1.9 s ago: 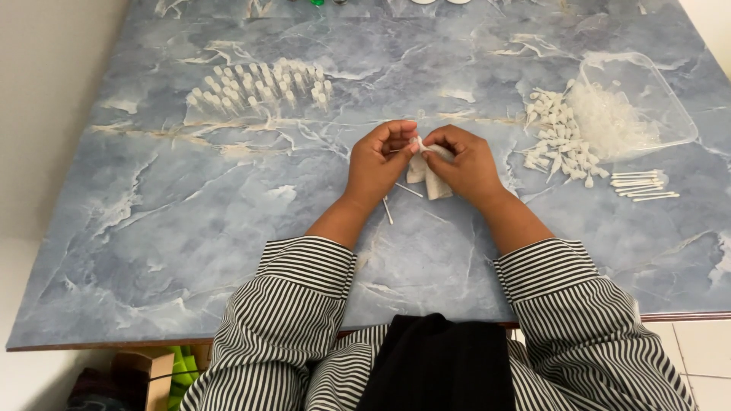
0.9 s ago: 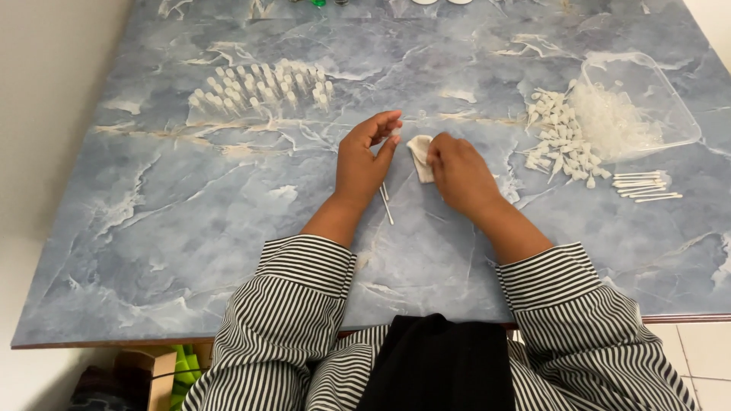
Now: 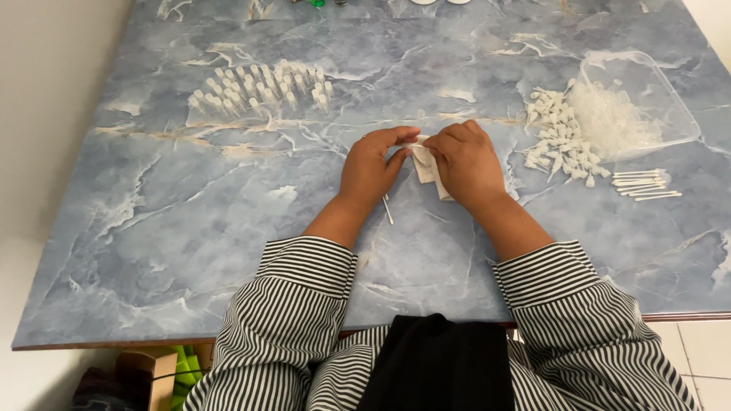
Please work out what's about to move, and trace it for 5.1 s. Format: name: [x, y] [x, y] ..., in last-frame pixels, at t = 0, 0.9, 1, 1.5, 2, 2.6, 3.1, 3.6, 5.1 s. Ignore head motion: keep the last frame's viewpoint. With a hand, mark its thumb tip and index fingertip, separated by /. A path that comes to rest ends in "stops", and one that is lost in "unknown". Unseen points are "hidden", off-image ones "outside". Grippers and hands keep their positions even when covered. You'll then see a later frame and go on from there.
small clear spray vial with white top: [405, 144] [407, 144] [408, 144] [398, 137] [414, 133] [438, 99] [422, 116] [423, 116] [423, 99]
white cotton swab: [419, 143] [420, 144] [420, 144] [402, 170] [402, 184] stops
left hand: [412, 150]/[417, 131] [412, 151]/[418, 131] [412, 150]/[418, 129] [405, 144]/[404, 117] [418, 135]/[413, 110] [423, 126]/[424, 107] [426, 126]/[425, 115] [427, 126]/[422, 116] [424, 112]/[415, 96]
right hand: [433, 144]/[430, 144] [432, 150]/[430, 150] [434, 150]/[431, 149] [413, 175]/[407, 156] [421, 142]/[414, 123] [437, 99]/[437, 86] [424, 114]/[422, 104] [430, 118]/[426, 117] [427, 115]/[436, 84]

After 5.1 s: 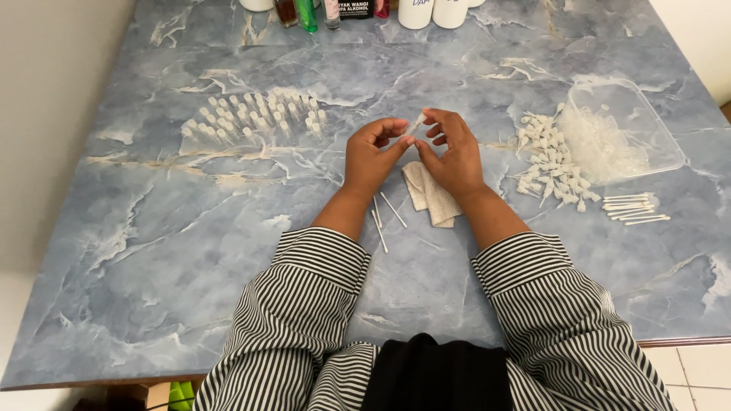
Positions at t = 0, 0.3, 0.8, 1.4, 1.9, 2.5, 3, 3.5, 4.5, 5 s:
left hand: [415, 138]/[405, 122] [411, 138]/[401, 117] [410, 134]/[417, 123] [409, 134]/[414, 121] [412, 140]/[405, 124] [408, 134]/[402, 115] [412, 137]/[413, 118] [412, 136]/[412, 115] [415, 136]/[410, 112] [414, 138]/[419, 117]
right hand: [417, 141]/[426, 111] [420, 139]/[426, 113] [413, 144]/[421, 111] [412, 144]/[424, 111] [418, 137]/[420, 123] [426, 131]/[428, 118] [425, 129]/[427, 112] [420, 136]/[424, 110] [426, 129]/[441, 99] [423, 130]/[436, 107]

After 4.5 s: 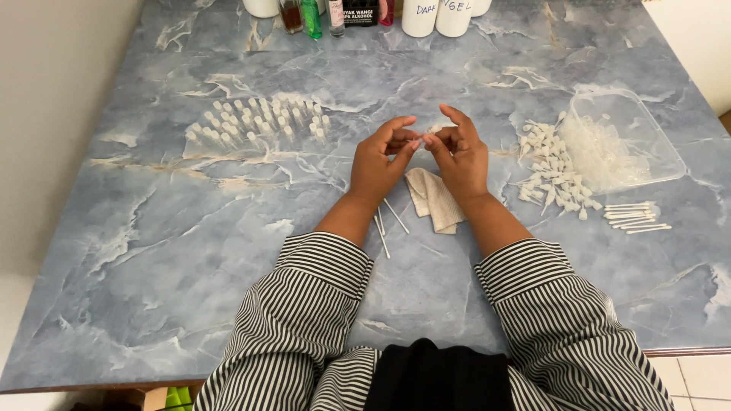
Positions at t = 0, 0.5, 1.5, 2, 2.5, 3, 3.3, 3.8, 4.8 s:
small clear spray vial with white top: [424, 137] [425, 132] [422, 133] [418, 130] [414, 137] [417, 128] [416, 129] [416, 137] [260, 145]
left hand: [418, 143]/[414, 118] [418, 144]/[423, 123] [418, 142]/[420, 121] [410, 138]/[415, 117] [412, 138]/[408, 123] [416, 142]/[414, 120] [414, 141]/[412, 120] [412, 141]/[415, 123] [259, 154]/[255, 143]
right hand: [430, 135]/[444, 106] [427, 137]/[439, 114] [431, 134]/[430, 118] [419, 145]/[426, 116] [420, 140]/[422, 129] [423, 139]/[425, 121] [419, 142]/[420, 124] [420, 140]/[422, 129] [276, 167]/[266, 138]

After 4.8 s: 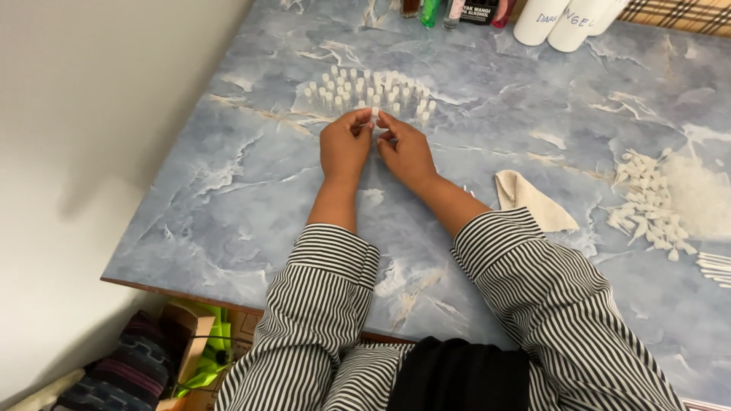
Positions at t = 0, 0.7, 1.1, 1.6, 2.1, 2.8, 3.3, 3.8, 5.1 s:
left hand: [371, 125]/[370, 113] [373, 129]/[369, 115] [371, 131]/[367, 117] [392, 132]/[393, 128] [506, 150]/[512, 136] [510, 172]/[515, 162] [510, 174]/[515, 163] [562, 156]/[572, 141] [730, 194]/[725, 199]
right hand: [380, 141]/[380, 111] [379, 143]/[380, 114] [381, 144]/[383, 116] [393, 161]/[393, 131] [522, 151]/[522, 137] [507, 169]/[512, 154] [508, 170]/[513, 154] [564, 147]/[570, 131] outside

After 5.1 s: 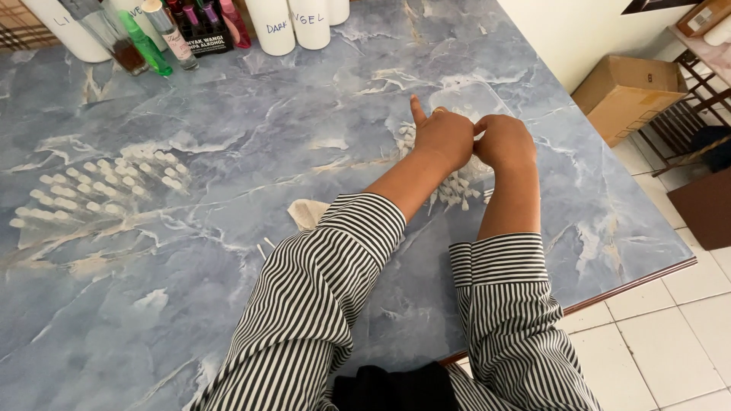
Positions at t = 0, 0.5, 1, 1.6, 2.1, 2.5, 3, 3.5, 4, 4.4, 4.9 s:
small clear empty vial: hidden [478, 117] [362, 130] [267, 181] [257, 197] [252, 196] [259, 188] [260, 190] [259, 191] [252, 189] [250, 188]
left hand: [459, 141]/[463, 144] [470, 121]/[485, 107] [361, 141]/[362, 116] [262, 197]/[259, 172] [257, 202]/[251, 183] [254, 202]/[242, 180] [254, 203]/[246, 179] [255, 203]/[248, 180] [258, 202]/[247, 180] [256, 201]/[241, 173] [257, 199]/[242, 171]
right hand: [476, 148]/[472, 138] [483, 131]/[481, 114] [367, 144]/[361, 119] [277, 190]/[268, 167] [266, 197]/[261, 180] [273, 192]/[266, 177] [274, 191]/[267, 174] [272, 193]/[267, 178] [266, 195]/[264, 181] [275, 185]/[270, 166] [307, 219]/[313, 196]

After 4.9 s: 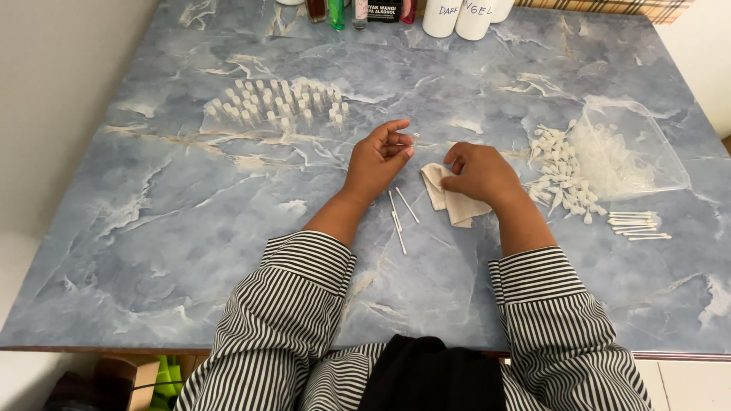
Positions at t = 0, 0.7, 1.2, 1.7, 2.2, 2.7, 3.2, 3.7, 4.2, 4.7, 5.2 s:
small clear empty vial: [408, 139] [417, 149] [421, 144] stops
left hand: [410, 151]/[407, 123] [415, 152]/[415, 129] [418, 149]/[415, 124] [424, 155]/[421, 126] [418, 147]/[423, 129] [411, 141]/[414, 124] [415, 144]/[413, 125] [416, 147]/[422, 130] stops
right hand: [440, 185]/[449, 167] [423, 161]/[425, 137] [434, 145]/[432, 129] [424, 145]/[436, 122] [427, 142]/[430, 130] [424, 147]/[427, 135] [427, 143]/[431, 132] [425, 142]/[429, 134] [423, 143]/[429, 134] stops

